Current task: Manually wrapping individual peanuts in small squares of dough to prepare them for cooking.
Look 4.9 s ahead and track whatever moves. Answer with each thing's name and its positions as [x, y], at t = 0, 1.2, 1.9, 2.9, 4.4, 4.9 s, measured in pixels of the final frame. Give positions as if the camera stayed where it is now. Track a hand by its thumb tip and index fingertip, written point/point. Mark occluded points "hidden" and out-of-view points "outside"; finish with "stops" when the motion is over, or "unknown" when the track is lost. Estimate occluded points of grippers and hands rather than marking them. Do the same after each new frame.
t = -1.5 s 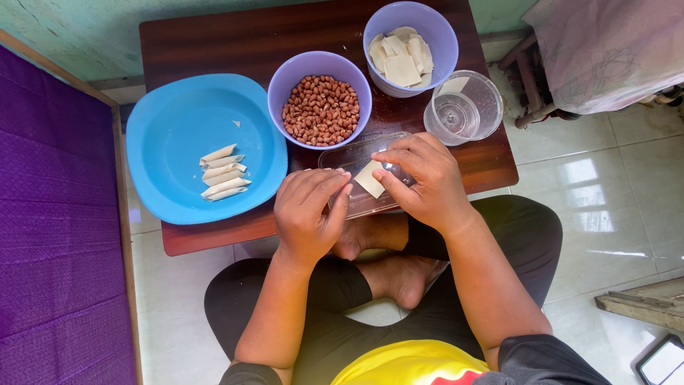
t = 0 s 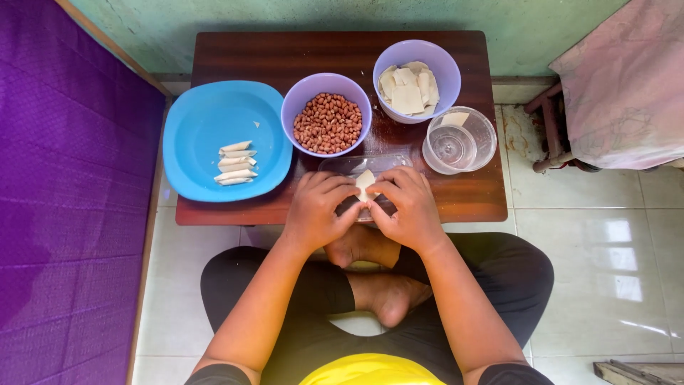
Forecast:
reddish-brown peanut: hidden hidden [357, 150] [358, 145] [376, 199] [376, 199]
left hand: [361, 202]/[360, 193] [362, 206]/[362, 193] [314, 150]/[318, 144] [335, 162]/[336, 165] [365, 204]/[365, 197] [367, 200]/[367, 197]
right hand: [368, 200]/[368, 192] [369, 209]/[374, 196] [365, 158]/[359, 156] [360, 152]/[359, 149] [381, 202]/[377, 198] [381, 201]/[379, 198]

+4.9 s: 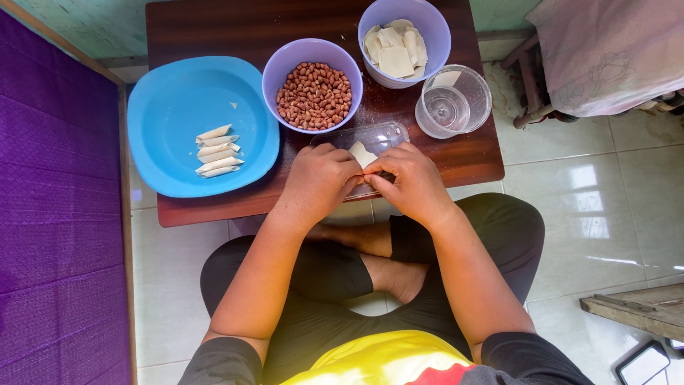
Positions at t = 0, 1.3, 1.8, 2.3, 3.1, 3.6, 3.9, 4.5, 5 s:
left hand: [355, 179]/[355, 176] [355, 178]/[353, 174] [355, 175]/[354, 173] [353, 177]/[351, 174] [354, 175]/[352, 170] [354, 172]/[352, 168] [354, 169]/[352, 167] [348, 170]/[349, 156] [352, 165]/[350, 160]
right hand: [371, 178]/[368, 175] [371, 173]/[370, 175] [370, 180]/[370, 178] [366, 177]/[367, 170] [362, 168]/[367, 163] [367, 167]/[366, 164] [368, 175]/[364, 167] [362, 169]/[361, 157] [361, 165]/[359, 153]

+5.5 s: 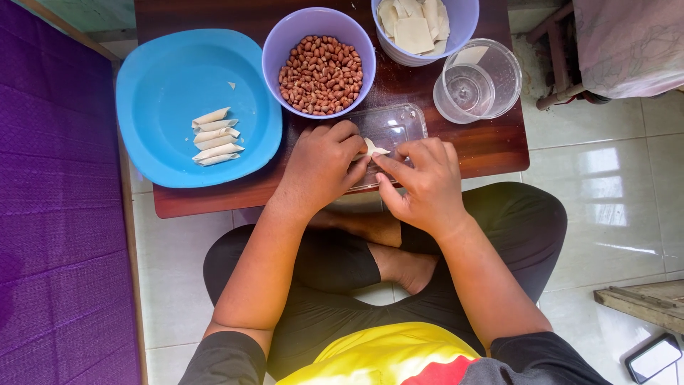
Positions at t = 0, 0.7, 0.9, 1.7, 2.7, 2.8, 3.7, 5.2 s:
small square dough wrapper: [372, 151] [370, 148] [367, 144] [367, 144] [392, 162] [392, 164] [399, 167] [424, 107]
left hand: [364, 158]/[359, 153] [357, 158]/[356, 151] [354, 157]/[353, 148] [360, 150]/[355, 145] [380, 169]/[388, 176] [382, 171]/[391, 176] [394, 171]/[393, 178] [425, 108]/[421, 99]
right hand: [379, 172]/[376, 159] [370, 168]/[369, 151] [368, 163]/[367, 144] [379, 158]/[373, 129] [388, 174]/[410, 124] [388, 175]/[407, 124] [404, 182]/[438, 97] [444, 133]/[461, 124]

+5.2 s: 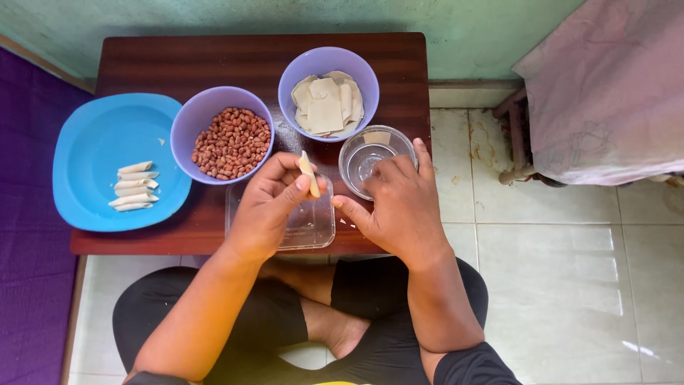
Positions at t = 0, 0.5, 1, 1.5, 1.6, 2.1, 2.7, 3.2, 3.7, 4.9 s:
small square dough wrapper: [309, 175] [298, 181] [302, 194] [300, 192] [301, 192] [307, 203] [301, 218] [301, 227] [299, 224] [302, 229]
left hand: [305, 177]/[311, 167] [307, 192]/[299, 181] [313, 203]/[304, 191] [311, 203]/[300, 190] [312, 204]/[302, 192] [319, 216]/[316, 204] [311, 226]/[304, 210] [313, 233]/[303, 220] [313, 218]/[300, 219] [306, 224]/[302, 227]
right hand: [333, 200]/[367, 190] [338, 216]/[351, 158] [306, 253]/[306, 171] [321, 255]/[310, 196] [319, 259]/[308, 201] [322, 270]/[309, 209] [326, 275]/[311, 223] [330, 281]/[309, 230] [324, 284]/[307, 232] [323, 291]/[309, 240]

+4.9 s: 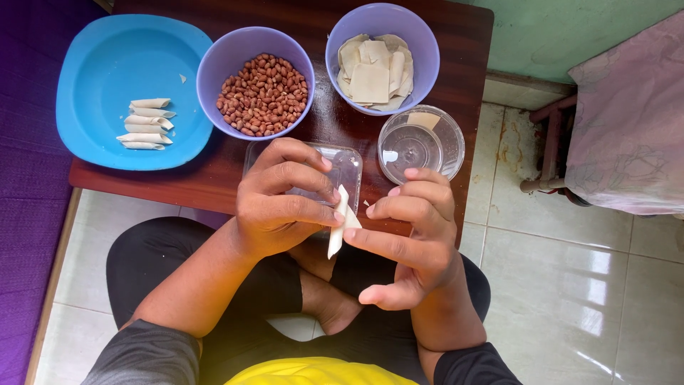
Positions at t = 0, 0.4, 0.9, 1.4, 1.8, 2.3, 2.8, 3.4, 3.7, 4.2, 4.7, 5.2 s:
small square dough wrapper: [340, 221] [338, 220] [336, 215] [336, 215] [335, 217] [335, 212] [336, 210] [338, 206] [339, 204] [346, 206] [346, 185] [349, 183]
left hand: [344, 216]/[341, 218] [343, 214]/[340, 216] [345, 208]/[334, 212] [345, 209]/[333, 214] [345, 211]/[331, 215] [342, 208]/[331, 210] [344, 210]/[336, 206] [344, 206]/[341, 201] [342, 201]/[341, 199] [351, 209]/[360, 195] [342, 193]/[360, 187] [356, 197]/[357, 180]
right hand: [358, 296]/[346, 234] [357, 286]/[349, 221] [357, 286]/[345, 208] [355, 284]/[344, 208] [357, 292]/[341, 218] [355, 284]/[343, 201] [359, 286]/[344, 203] [364, 291]/[345, 208] [357, 272]/[350, 195] [348, 221]/[376, 196] [355, 210]/[377, 184] [360, 207]/[376, 178]

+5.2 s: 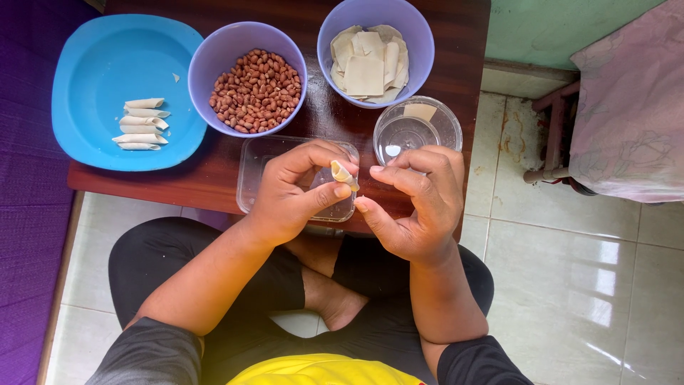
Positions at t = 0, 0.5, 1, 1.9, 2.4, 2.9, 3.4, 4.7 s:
small square dough wrapper: [343, 175] [343, 182] [347, 176] [356, 179] [358, 182] [365, 185] [362, 187] [360, 189]
left hand: [351, 189]/[352, 172] [353, 199]/[343, 177] [356, 190]/[348, 157] [352, 189]/[347, 173] [354, 195]/[344, 180] [362, 195]/[356, 182] [358, 190]/[353, 163] [359, 188]/[357, 142]
right hand: [354, 199]/[370, 169] [347, 196]/[350, 173] [353, 178]/[354, 168] [360, 186]/[371, 167] [370, 185]/[380, 178] [366, 181]/[375, 178] [373, 177]/[386, 164] [364, 179]/[380, 167]

